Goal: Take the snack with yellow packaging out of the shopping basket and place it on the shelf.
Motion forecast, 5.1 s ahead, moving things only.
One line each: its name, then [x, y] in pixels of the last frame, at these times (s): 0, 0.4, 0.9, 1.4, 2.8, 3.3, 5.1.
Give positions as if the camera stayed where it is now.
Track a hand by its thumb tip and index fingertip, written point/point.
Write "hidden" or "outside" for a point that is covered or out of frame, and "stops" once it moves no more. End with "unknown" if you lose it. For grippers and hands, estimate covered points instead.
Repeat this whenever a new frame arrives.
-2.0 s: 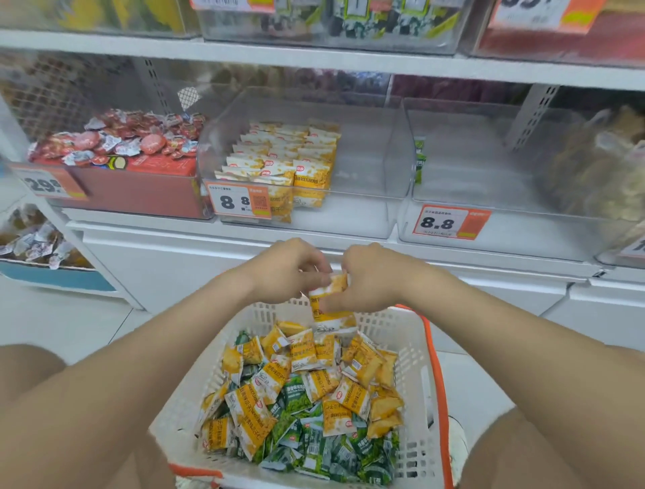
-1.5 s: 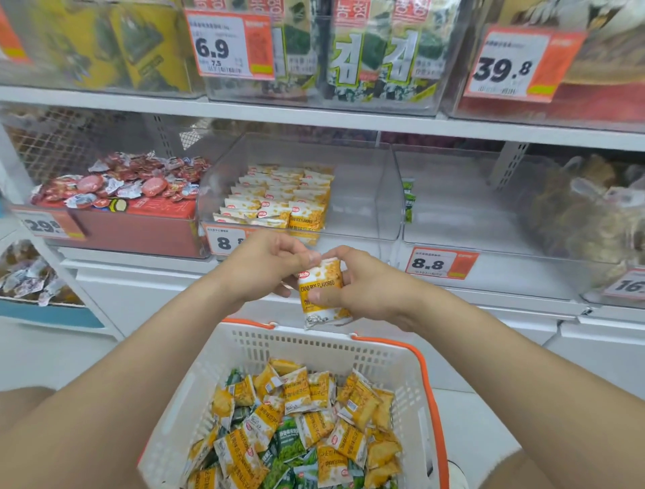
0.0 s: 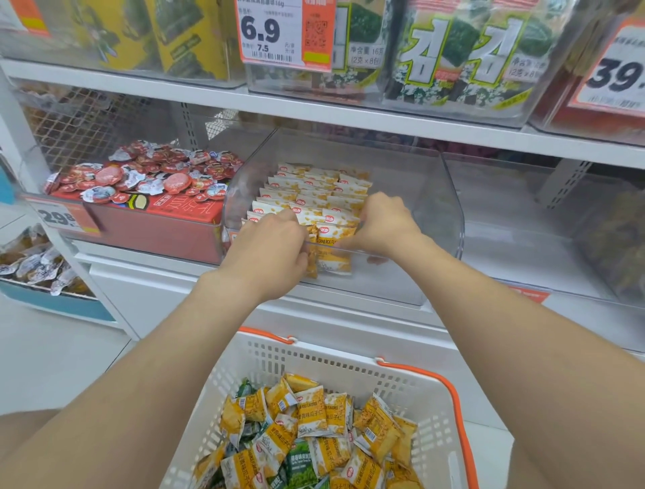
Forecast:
yellow snack packet: hidden hidden hidden hidden [361, 337] [370, 220] [345, 265]
left hand: [303, 245]/[303, 249] [312, 275]/[315, 268] [280, 445]/[273, 456] [262, 488]/[266, 483] [338, 284]/[348, 305] [290, 251]/[304, 227] [274, 426]/[278, 427]
right hand: [331, 248]/[360, 230] [353, 265]/[357, 265] [362, 461]/[369, 468] [345, 473]/[347, 479] [358, 340]/[364, 310] [374, 229]/[376, 213] [356, 425]/[358, 432]

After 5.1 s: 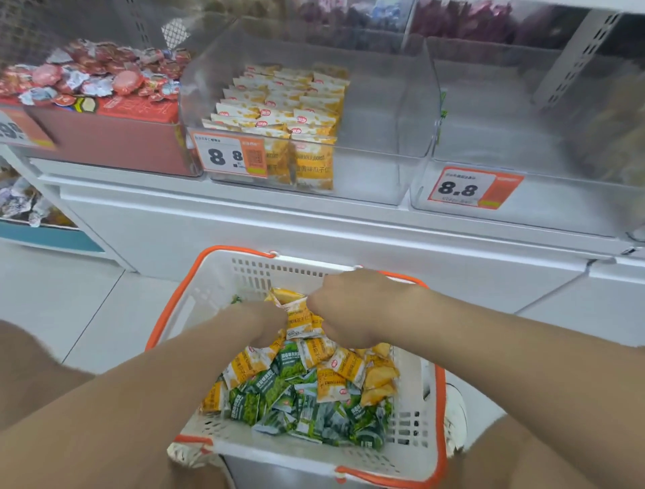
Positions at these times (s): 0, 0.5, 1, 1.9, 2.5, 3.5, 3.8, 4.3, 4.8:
yellow snack packet: hidden hidden hidden [369, 210] [377, 99] [352, 84] [355, 87] [357, 89] [359, 91]
left hand: [264, 327]/[268, 329] [267, 340]/[265, 341] [285, 360]/[277, 347] [375, 226]/[368, 189] [351, 133]/[325, 114] [338, 136]/[321, 112] [338, 135]/[321, 113] [319, 112]/[313, 108] [306, 289]/[291, 297]
right hand: [332, 310]/[333, 316] [321, 298]/[325, 303] [336, 313]/[335, 313] [373, 189]/[376, 190] [381, 82]/[389, 74] [367, 87]/[388, 45] [367, 94]/[373, 78] [347, 75]/[343, 85] [367, 292]/[361, 290]

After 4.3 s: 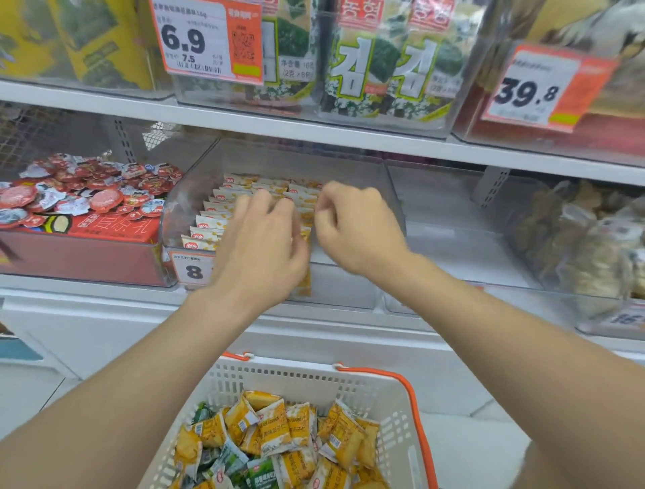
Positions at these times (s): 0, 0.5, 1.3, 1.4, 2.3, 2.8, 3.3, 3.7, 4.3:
yellow snack packet: [274, 427] [274, 427] [280, 419] [284, 417] [315, 317] [342, 276] [363, 211] [332, 218] [329, 198]
left hand: [299, 238]/[293, 232] [285, 406]/[268, 417] [257, 461]/[291, 437] [276, 472]/[290, 442] [323, 303]/[339, 316] [333, 292]/[338, 285] [297, 234]/[293, 241] [295, 247]/[274, 229] [301, 247]/[288, 217]
right hand: [324, 210]/[320, 214] [354, 413]/[346, 406] [344, 401]/[342, 403] [341, 400]/[338, 400] [334, 325]/[324, 316] [351, 260]/[345, 270] [361, 222]/[371, 216] [347, 222]/[350, 220] [336, 209]/[353, 192]

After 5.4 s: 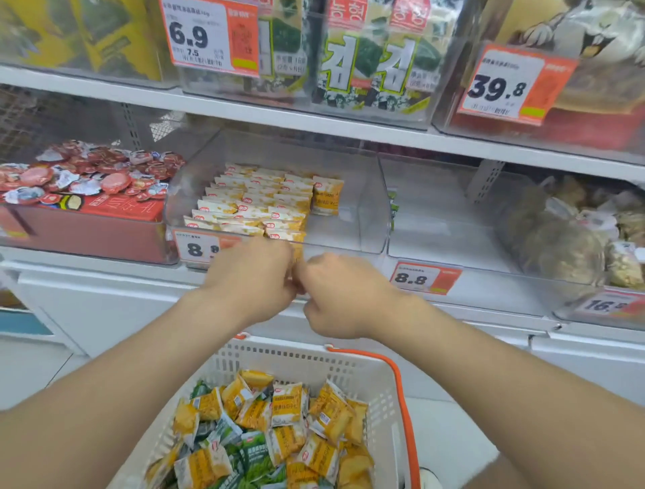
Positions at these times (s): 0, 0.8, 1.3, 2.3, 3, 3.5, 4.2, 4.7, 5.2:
yellow snack packet: [286, 442] [286, 442] [296, 442] [347, 294] [344, 264] [338, 203] [322, 189] [321, 196] [326, 199]
left hand: [293, 277]/[284, 269] [267, 419]/[306, 401] [279, 456]/[291, 427] [368, 330]/[350, 259] [325, 235]/[333, 241] [304, 227]/[303, 213] [302, 233]/[293, 209] [303, 233]/[293, 211] [301, 227]/[284, 216]
right hand: [312, 297]/[306, 287] [329, 361]/[330, 362] [327, 355]/[326, 355] [347, 304]/[355, 277] [338, 273]/[343, 244] [334, 202]/[348, 183] [332, 199]/[340, 181] [326, 204]/[350, 167] [324, 215]/[326, 205]

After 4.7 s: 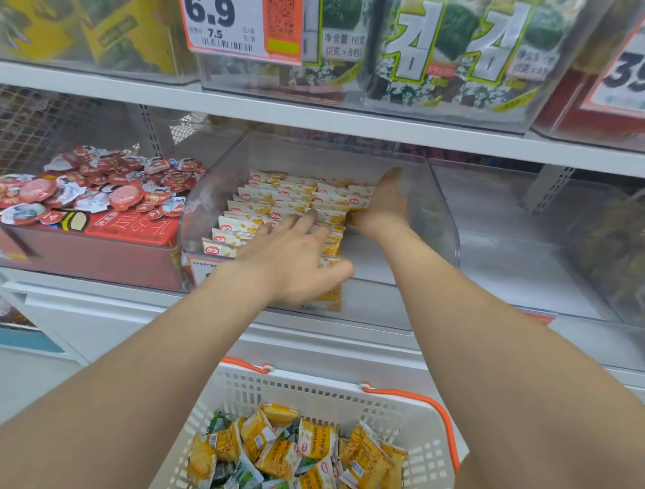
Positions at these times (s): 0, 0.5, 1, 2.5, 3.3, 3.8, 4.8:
yellow snack packet: outside outside outside outside [416, 331] [397, 322] [362, 212]
left hand: [345, 260]/[329, 228] [344, 254]/[321, 237] [365, 328]/[366, 318] outside [391, 299]/[420, 314] [365, 273]/[371, 279] [335, 259]/[321, 247]
right hand: [365, 217]/[394, 173] [365, 232]/[366, 219] [412, 396]/[403, 393] [435, 466]/[446, 481] [417, 402]/[416, 369] [391, 330]/[376, 322] [366, 227]/[385, 214]

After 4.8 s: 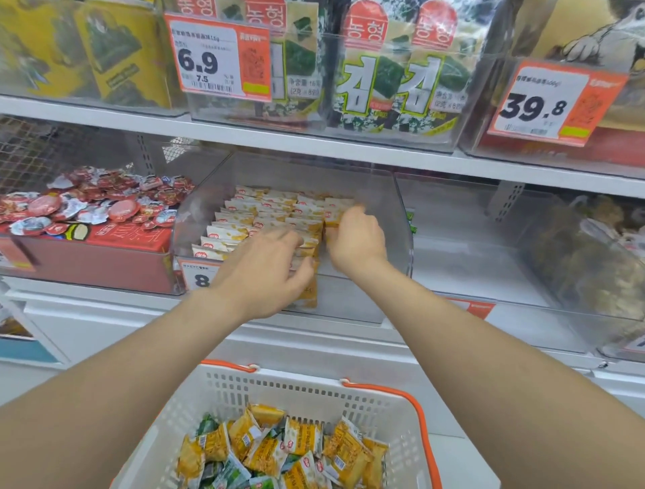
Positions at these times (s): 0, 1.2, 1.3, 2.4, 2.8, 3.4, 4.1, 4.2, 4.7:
yellow snack packet: outside outside outside outside outside [354, 465] [375, 319] [373, 315] [346, 275]
left hand: [307, 259]/[296, 250] [303, 266]/[301, 237] [303, 256]/[299, 234] outside unknown
right hand: [337, 233]/[354, 221] [347, 228]/[373, 205] [343, 227]/[372, 197] unknown

